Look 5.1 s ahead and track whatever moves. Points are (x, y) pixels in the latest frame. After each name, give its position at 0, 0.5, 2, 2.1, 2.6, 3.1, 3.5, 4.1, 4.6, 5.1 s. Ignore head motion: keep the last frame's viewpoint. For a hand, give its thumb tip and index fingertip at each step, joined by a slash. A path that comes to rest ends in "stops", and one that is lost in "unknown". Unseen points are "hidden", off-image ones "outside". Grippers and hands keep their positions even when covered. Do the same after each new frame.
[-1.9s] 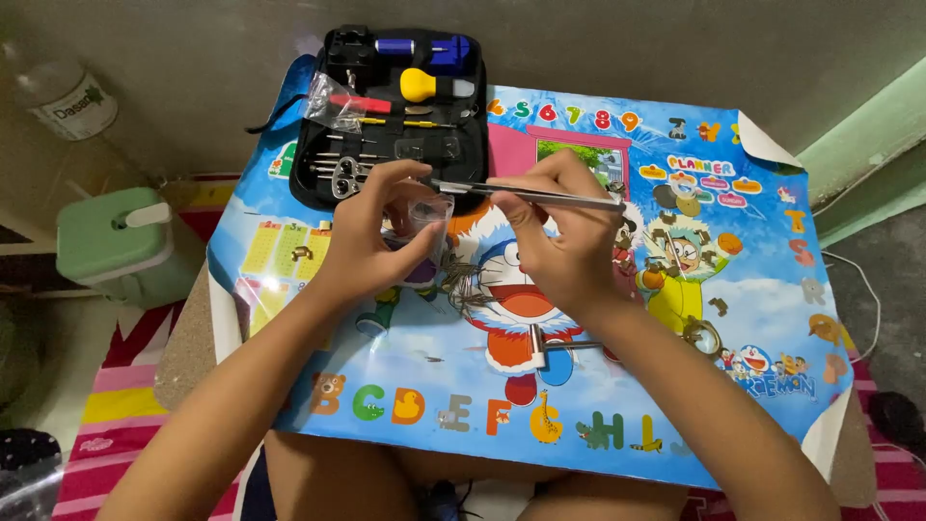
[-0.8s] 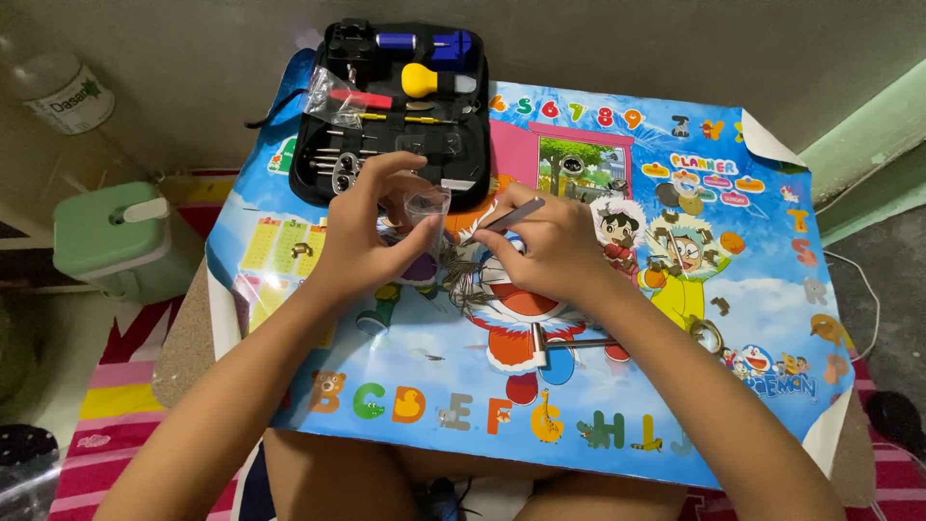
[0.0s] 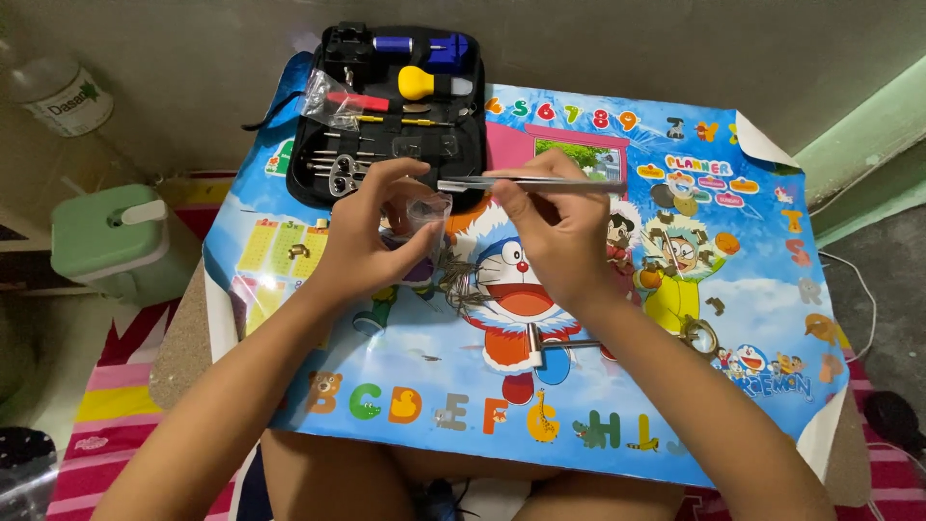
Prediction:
metal tweezers: (532, 184) (499, 224) (542, 179) (544, 176) (520, 167) (501, 244) (483, 252) (546, 160) (485, 269) (449, 303)
right hand: (499, 179)/(491, 188) (478, 230)/(492, 239) (504, 190)/(512, 225) (513, 178)/(514, 225) (498, 165)/(487, 205) (472, 278)/(496, 285) (461, 276)/(480, 285) (507, 170)/(501, 186) (451, 300)/(476, 296) (428, 311)/(458, 328)

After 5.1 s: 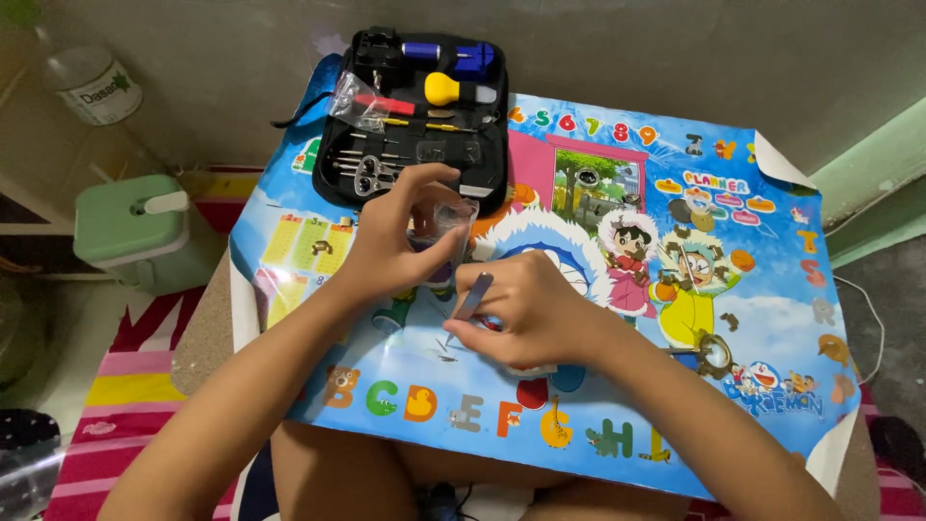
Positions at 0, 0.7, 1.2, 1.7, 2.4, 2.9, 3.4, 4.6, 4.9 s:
metal tweezers: (469, 304) (460, 321) (559, 217) (562, 214) (467, 328) (456, 345) (565, 207) (474, 281) (465, 293)
right hand: (448, 310)/(477, 328) (437, 322)/(473, 332) (518, 213)/(522, 248) (521, 204)/(523, 234) (442, 336)/(467, 346) (439, 343)/(458, 354) (522, 193)/(522, 222) (436, 284)/(473, 298) (439, 289)/(467, 308)

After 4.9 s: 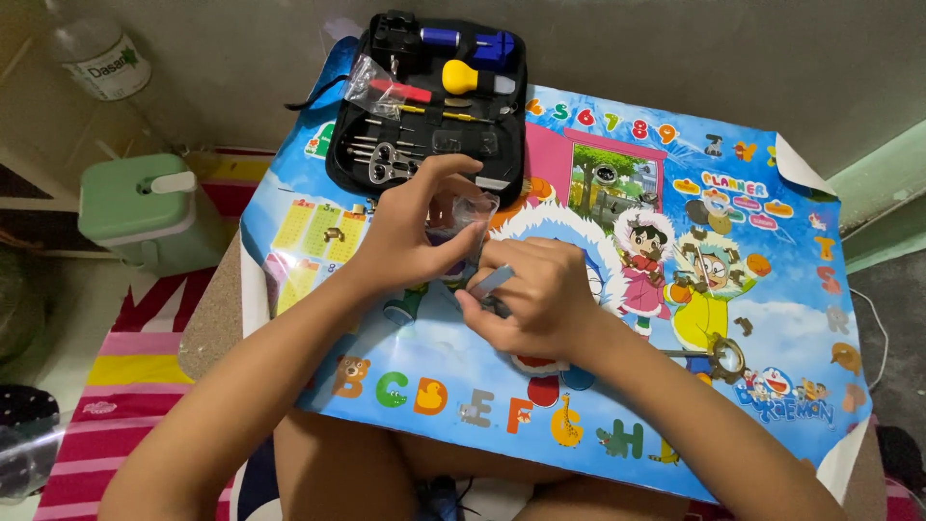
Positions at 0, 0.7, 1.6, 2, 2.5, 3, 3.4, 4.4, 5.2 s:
metal tweezers: (488, 284) (585, 253) (581, 216) (546, 240) (530, 247) (549, 236) (621, 207) (535, 237) (539, 235)
right hand: (461, 279)/(489, 300) (531, 244)/(536, 261) (537, 202)/(533, 198) (511, 245)/(528, 257) (501, 251)/(516, 259) (517, 235)/(525, 251) (571, 192)/(566, 212) (510, 244)/(523, 252) (513, 242)/(523, 255)

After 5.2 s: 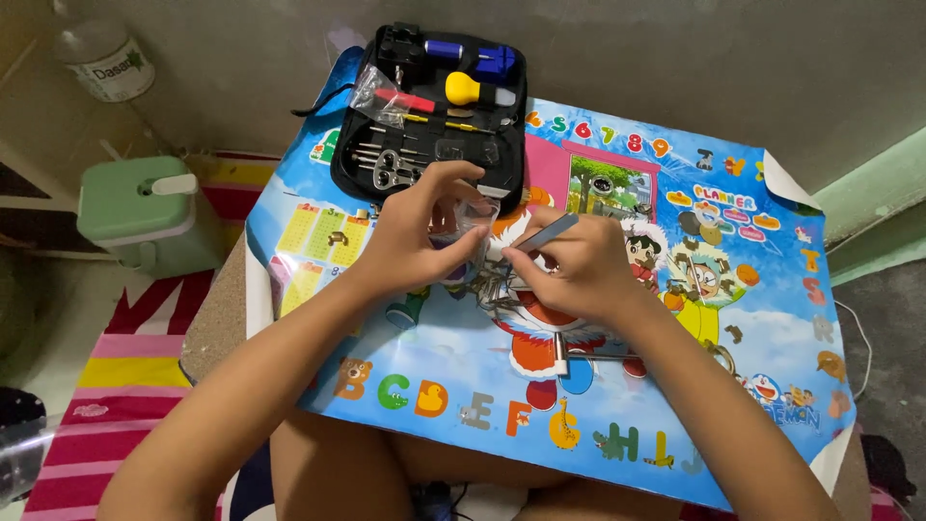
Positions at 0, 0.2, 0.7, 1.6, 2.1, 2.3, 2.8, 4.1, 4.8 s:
metal tweezers: (537, 240) (562, 221) (608, 197) (556, 236) (550, 237) (547, 240) (560, 225) (565, 226) (539, 231)
right hand: (511, 247)/(522, 260) (531, 227)/(538, 245) (570, 185)/(560, 216) (525, 245)/(532, 250) (521, 246)/(528, 255) (519, 247)/(529, 257) (526, 236)/(535, 251) (540, 238)/(556, 255) (517, 241)/(544, 258)

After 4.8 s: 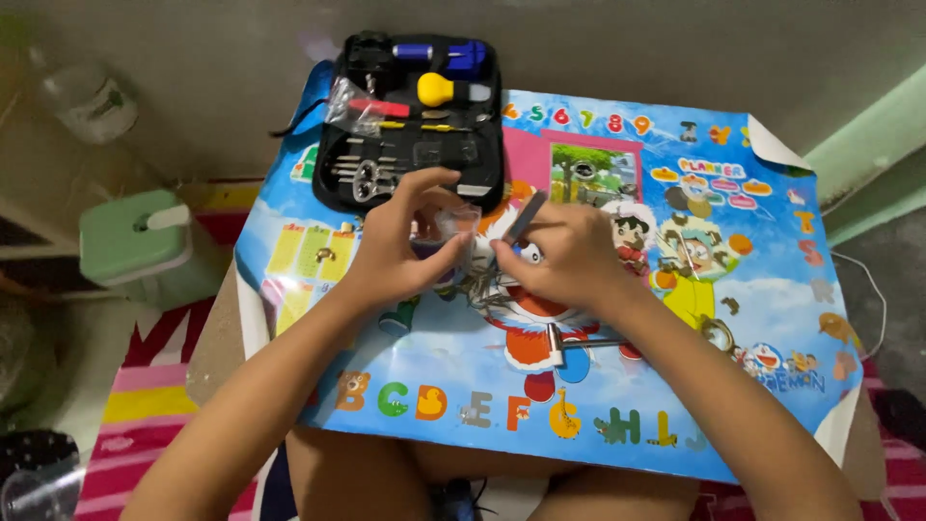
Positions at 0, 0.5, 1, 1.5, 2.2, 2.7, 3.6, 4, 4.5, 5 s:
metal tweezers: (517, 229) (522, 233) (519, 232) (524, 230) (589, 186) (528, 241) (517, 246) (524, 236) (591, 181) (549, 205)
small clear plastic bag: (451, 233) (457, 233) (455, 237) (454, 234) (457, 234) (455, 236) (459, 238) (464, 239) (469, 246) (458, 237)
left hand: (467, 236)/(453, 174) (469, 232)/(461, 176) (471, 238)/(464, 181) (470, 235)/(464, 181) (472, 245)/(466, 183) (470, 239)/(461, 182) (473, 243)/(468, 186) (476, 248)/(472, 191) (478, 256)/(478, 199) (471, 242)/(464, 182)
right hand: (495, 241)/(525, 255) (500, 244)/(522, 261) (497, 242)/(519, 261) (494, 237)/(524, 262) (555, 176)/(546, 210) (502, 254)/(528, 267) (499, 262)/(516, 267) (510, 253)/(527, 261) (549, 183)/(546, 207) (521, 223)/(542, 238)

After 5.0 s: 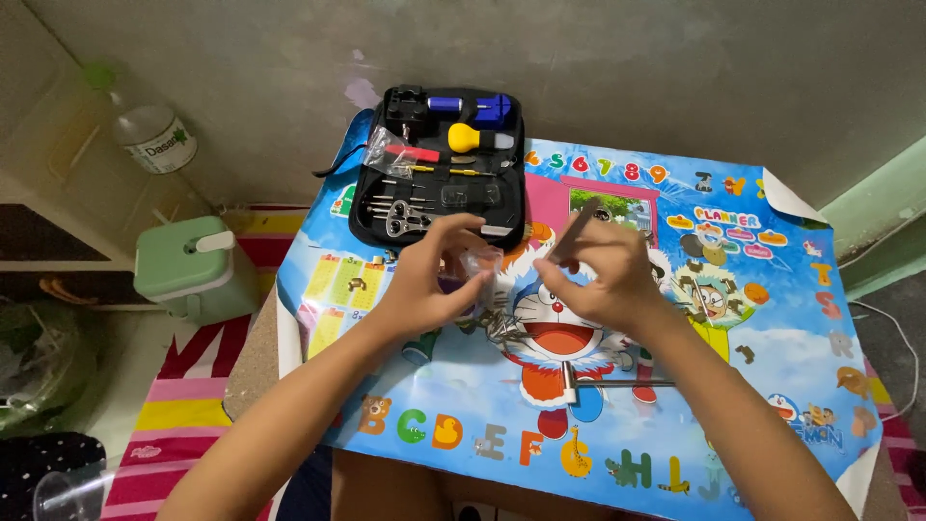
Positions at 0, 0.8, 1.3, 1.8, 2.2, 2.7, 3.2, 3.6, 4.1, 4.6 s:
metal tweezers: (564, 243) (538, 266) (601, 222) (590, 233) (537, 262) (537, 260) (551, 246) (594, 228) (589, 232) (553, 259)
left hand: (489, 275)/(484, 220) (486, 270)/(475, 216) (494, 282)/(489, 225) (491, 278)/(484, 221) (481, 260)/(456, 199) (481, 262)/(457, 199) (483, 261)/(460, 199) (488, 265)/(470, 207) stops
right hand: (537, 259)/(557, 274) (520, 279)/(526, 283) (563, 228)/(563, 241) (545, 242)/(549, 253) (522, 271)/(535, 280) (517, 274)/(517, 274) (528, 254)/(534, 258) (554, 224)/(551, 227) (547, 230)/(544, 235) (531, 262)/(533, 269)

